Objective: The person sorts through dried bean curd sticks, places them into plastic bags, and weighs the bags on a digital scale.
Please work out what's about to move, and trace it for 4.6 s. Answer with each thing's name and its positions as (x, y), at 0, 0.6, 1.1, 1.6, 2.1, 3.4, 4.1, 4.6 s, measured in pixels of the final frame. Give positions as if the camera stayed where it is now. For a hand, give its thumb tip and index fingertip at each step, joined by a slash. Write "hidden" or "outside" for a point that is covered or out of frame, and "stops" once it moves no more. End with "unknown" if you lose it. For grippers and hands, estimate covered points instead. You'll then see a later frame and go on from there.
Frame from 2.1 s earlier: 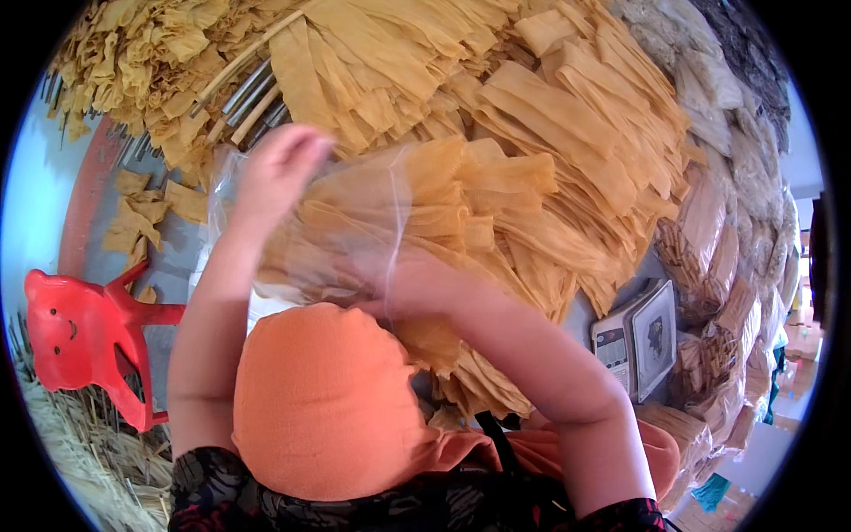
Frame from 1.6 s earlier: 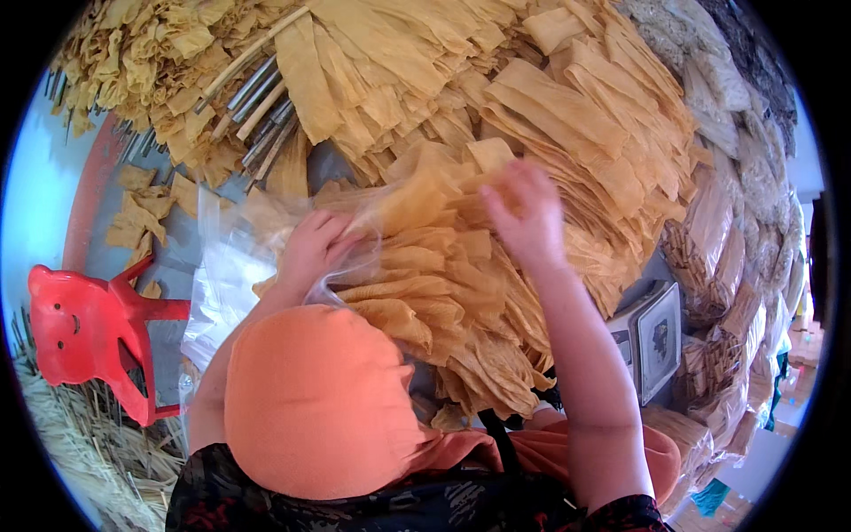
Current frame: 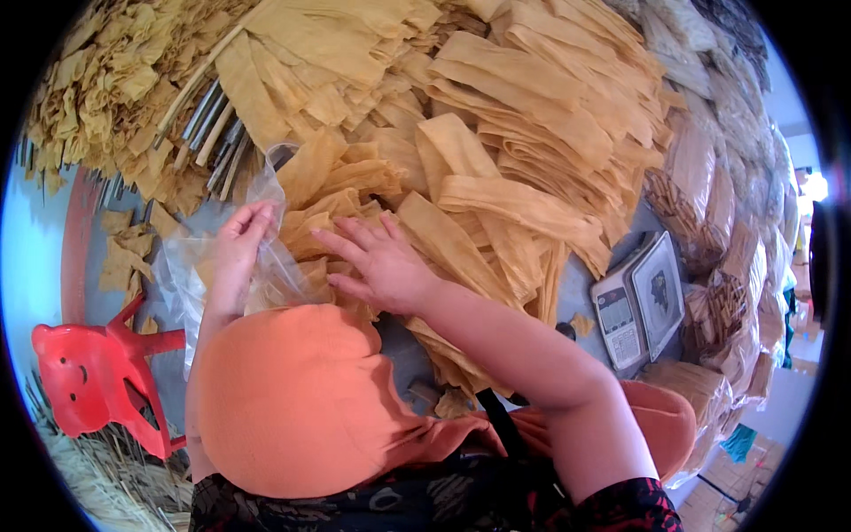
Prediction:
clear plastic bag of bean curd sheets: (266, 259) (283, 273) (334, 310) stops
bunch of dried bean curd sheets: (512, 206) (511, 213) (567, 194) (472, 190) (468, 186) (621, 204) (560, 185) (569, 190)
left hand: (257, 205)/(262, 196) (684, 336)/(675, 183) (547, 204)/(511, 131) (540, 119)/(490, 81) (529, 109)/(474, 66) (724, 176)/(671, 45) (638, 81)/(566, 6) (628, 89)/(548, 27)
right hand: (340, 270)/(328, 227) (513, 251)/(535, 208) (599, 241)/(606, 211) (458, 258)/(462, 225) (483, 236)/(502, 200) (616, 249)/(616, 187) (515, 264)/(524, 237) (681, 224)/(677, 207)

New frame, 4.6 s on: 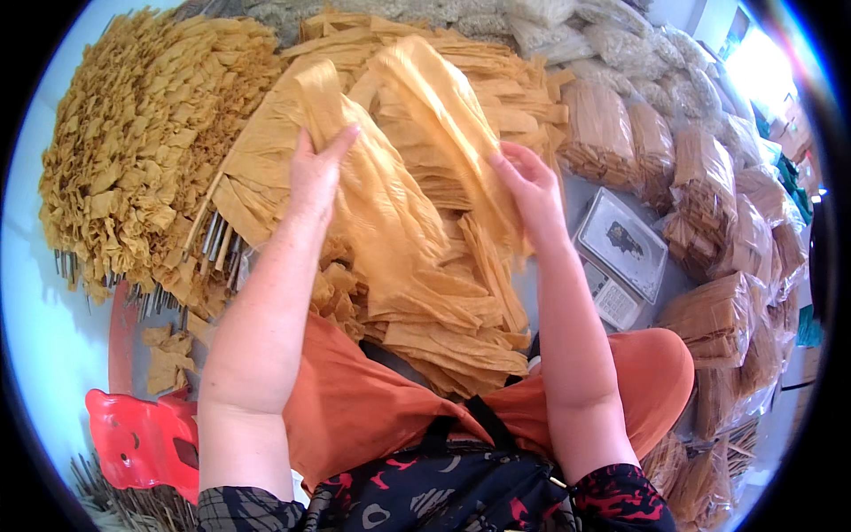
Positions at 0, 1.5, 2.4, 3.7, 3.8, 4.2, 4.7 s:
bunch of dried bean curd sheets: (372, 186) (349, 128) (371, 140) (353, 143) (351, 142) (346, 145) (353, 164)
left hand: (360, 123)/(333, 118) (387, 114)/(367, 91) (409, 130)/(387, 104) (379, 122)/(358, 103) (380, 122)/(359, 103) (370, 113)/(348, 98) (355, 121)/(328, 114)
right hand: (489, 158)/(498, 151) (424, 209)/(438, 187) (445, 216)/(425, 203) (421, 220)/(420, 209) (421, 222)/(425, 214) (435, 205)/(442, 199) (434, 216)/(438, 210)

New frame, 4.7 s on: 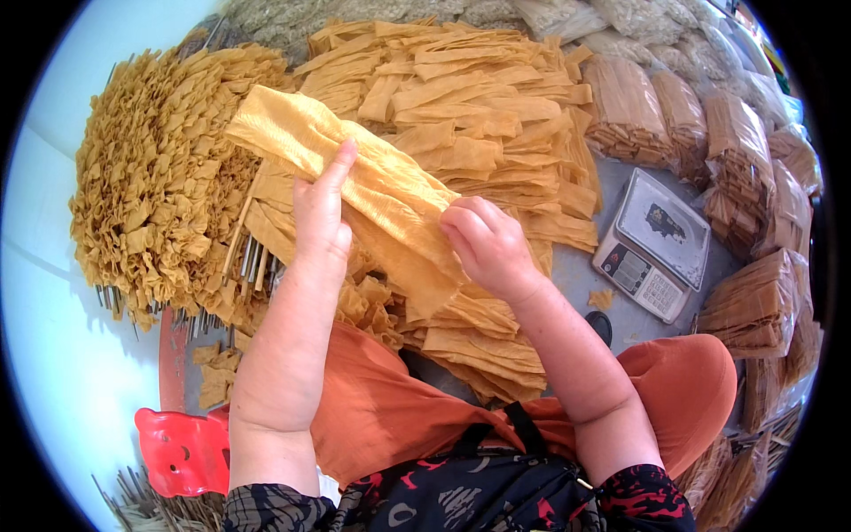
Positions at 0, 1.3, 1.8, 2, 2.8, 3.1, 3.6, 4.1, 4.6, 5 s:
clear plastic bag of bean curd sheets: (282, 283) (282, 283) (282, 283) (282, 283) (282, 283) (288, 353) (282, 357) (282, 360) (293, 337) (284, 296)
bunch of dried bean curd sheets: (359, 186) (361, 181) (375, 182) (396, 188) (355, 178) (336, 229) (337, 268) (309, 306) (328, 283) (328, 283)
left hand: (352, 143)/(330, 137) (370, 142)/(358, 136) (390, 150)/(375, 137) (412, 160)/(398, 142) (221, 188)/(236, 153) (302, 300)/(281, 295) (279, 313)/(280, 310) (280, 318)/(280, 315) (291, 309)/(293, 310) (264, 240)/(273, 212)
right hand: (450, 228)/(452, 222) (459, 244)/(443, 226) (519, 163)/(517, 161) (448, 204)/(462, 171) (350, 237)/(362, 144) (360, 260)/(349, 193) (358, 263)/(315, 269) (309, 305)/(283, 280) (367, 242)/(371, 227) (496, 256)/(498, 254)

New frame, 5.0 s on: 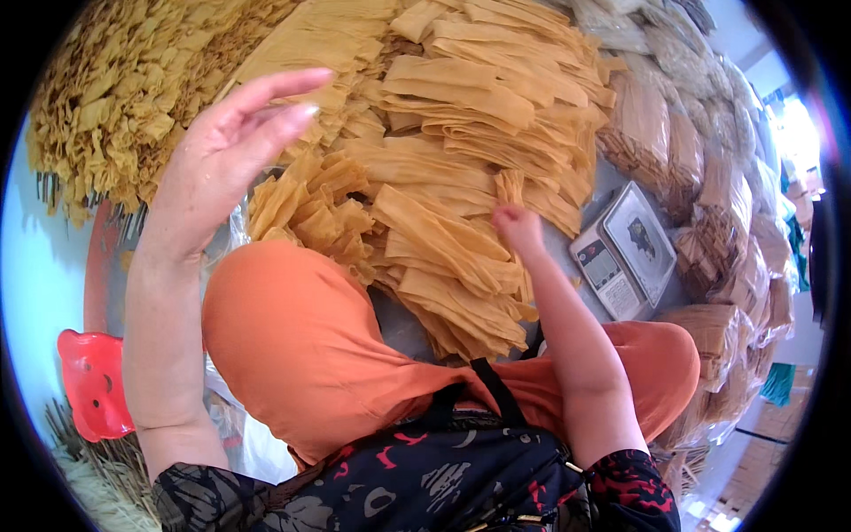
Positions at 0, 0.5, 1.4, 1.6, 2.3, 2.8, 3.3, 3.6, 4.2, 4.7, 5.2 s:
bunch of dried bean curd sheets: (445, 239) (436, 241) (473, 164) (468, 144) (450, 162) (441, 165) (429, 144) (436, 145) (483, 213) (490, 171) (504, 170)
left hand: (300, 106)/(314, 76) (454, 150)/(458, 142) (474, 119)/(446, 126) (483, 130)/(466, 135) (456, 76)/(452, 79) (478, 99)/(457, 96) (472, 104)/(441, 91) (478, 111)/(447, 99) (501, 239)/(515, 186) (516, 171)/(503, 137) (529, 177)/(523, 147)
right hand: (493, 213)/(492, 210) (444, 275)/(464, 224) (483, 208)/(495, 169) (496, 180)/(500, 152) (483, 185)/(487, 155) (473, 191)/(468, 161) (517, 244)/(541, 230) (504, 274)/(513, 258) (513, 248)/(495, 217) (619, 178)/(573, 154) (585, 140)/(567, 126)

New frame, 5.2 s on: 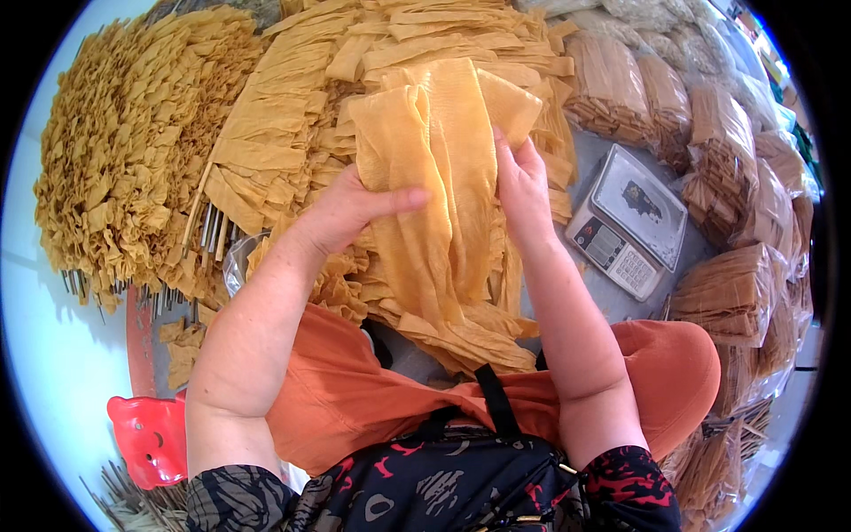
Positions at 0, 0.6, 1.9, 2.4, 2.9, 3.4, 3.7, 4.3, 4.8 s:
clear plastic bag of bean curd sheets: (242, 263) (242, 263) (258, 326) (251, 325) (241, 325) (248, 322) (241, 321) (241, 289) (248, 277)
bunch of dried bean curd sheets: (432, 186) (444, 194) (289, 236) (285, 268) (285, 268) (275, 278) (269, 275) (275, 262) hidden
bunch of dried bean curd sheets: (472, 339) (472, 339) (472, 339) (472, 339) (472, 339) (472, 339) (472, 339) (472, 339) (456, 326)
left hand: (425, 192)/(428, 161) (436, 193)/(434, 159) (246, 278)/(244, 276) (227, 285)/(234, 287) (229, 304)/(226, 297) (247, 309)/(245, 302) (245, 298)/(244, 290) (230, 260)/(233, 252) (387, 184)/(405, 163)
right hand: (493, 127)/(478, 120) (492, 130)/(460, 120) (307, 256)/(300, 205) (290, 274)/(286, 256) (288, 269)/(279, 260) (267, 237)/(267, 194) (289, 245)/(312, 221) (432, 224)/(433, 222) (442, 349)/(424, 304)

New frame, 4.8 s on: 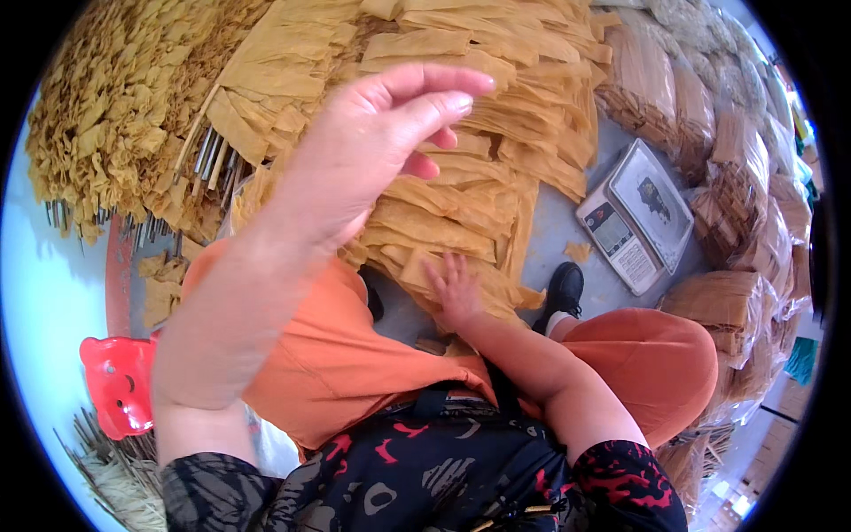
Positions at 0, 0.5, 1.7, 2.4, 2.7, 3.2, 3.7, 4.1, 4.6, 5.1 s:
clear plastic bag of bean curd sheets: (243, 209) (243, 209) (243, 209) (243, 209) (243, 209) (243, 209) (243, 209) (250, 274) (247, 286) (229, 284)
bunch of dried bean curd sheets: (459, 286) (452, 260) (464, 186) (465, 195) (443, 180) (435, 154) (309, 129) (253, 128) (246, 191) (225, 186)
left hand: (461, 107)/(478, 92) (422, 131)/(432, 124) (477, 117)/(464, 97) (480, 121)/(475, 104) (449, 93)/(410, 68) (446, 78)/(429, 61) (195, 62)/(230, 64) (278, 219)/(270, 221) (226, 228)/(232, 226) (219, 226)/(221, 223)
right hand: (439, 308)/(428, 258) (485, 277)/(466, 235) (500, 175)/(488, 152) (496, 121)/(460, 121) (479, 119)/(437, 114) (417, 157)/(454, 87) (348, 172)/(368, 74) (329, 149)/(306, 75) (302, 160)/(261, 179) (259, 183)/(232, 200)

